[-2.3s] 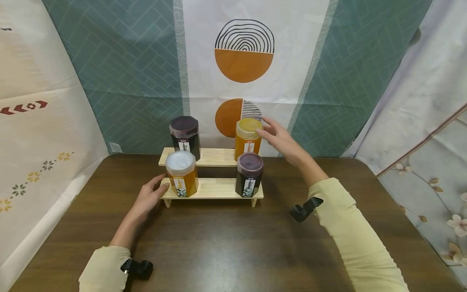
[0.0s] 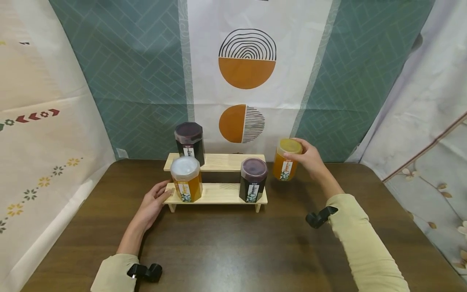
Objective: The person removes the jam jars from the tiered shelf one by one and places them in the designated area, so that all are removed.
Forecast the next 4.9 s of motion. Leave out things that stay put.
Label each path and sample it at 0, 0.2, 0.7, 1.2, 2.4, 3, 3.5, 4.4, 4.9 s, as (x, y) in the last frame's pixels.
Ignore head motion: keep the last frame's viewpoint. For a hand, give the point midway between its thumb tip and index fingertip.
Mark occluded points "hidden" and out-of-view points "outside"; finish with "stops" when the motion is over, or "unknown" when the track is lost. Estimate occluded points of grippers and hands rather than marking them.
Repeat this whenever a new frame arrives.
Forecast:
orange jam jar with yellow lid: (287, 159) (283, 165) (280, 171) (275, 170) stops
dark jam jar with dark lid: (190, 143) (190, 143) (190, 143) (190, 143) (191, 143) (200, 142) (233, 130) (304, 145) (319, 159)
right hand: (286, 146) (283, 152) (281, 161) (284, 144) (184, 131) (193, 129) (229, 114) (302, 132) (318, 147)

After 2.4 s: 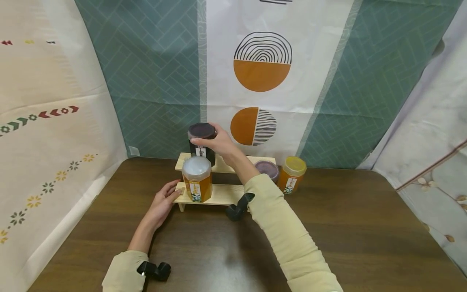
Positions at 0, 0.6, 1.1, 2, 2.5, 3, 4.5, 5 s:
dark jam jar with dark lid: (203, 144) (212, 143) (246, 132) (318, 150) (332, 164) (324, 181) (328, 178) (328, 178)
dark jam jar with purple lid: (267, 173) (267, 173) (267, 173) (267, 173) (267, 173) (267, 173) (267, 173) (269, 185)
right hand: (197, 131) (206, 130) (242, 116) (316, 136) (331, 152) (325, 170) (268, 172) (261, 172)

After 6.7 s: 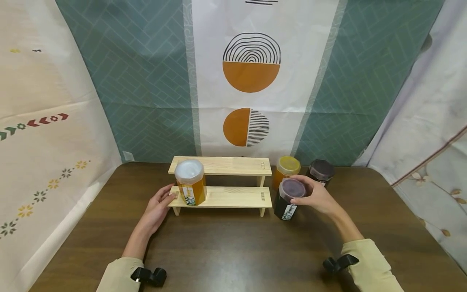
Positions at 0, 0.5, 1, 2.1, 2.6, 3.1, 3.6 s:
orange jam jar with white lid: (191, 182) (191, 182) (191, 182) (195, 186) (218, 198) (254, 205) (293, 216)
right hand: (289, 189) (281, 175) (218, 171) (186, 175) (211, 187) (248, 192) (291, 203)

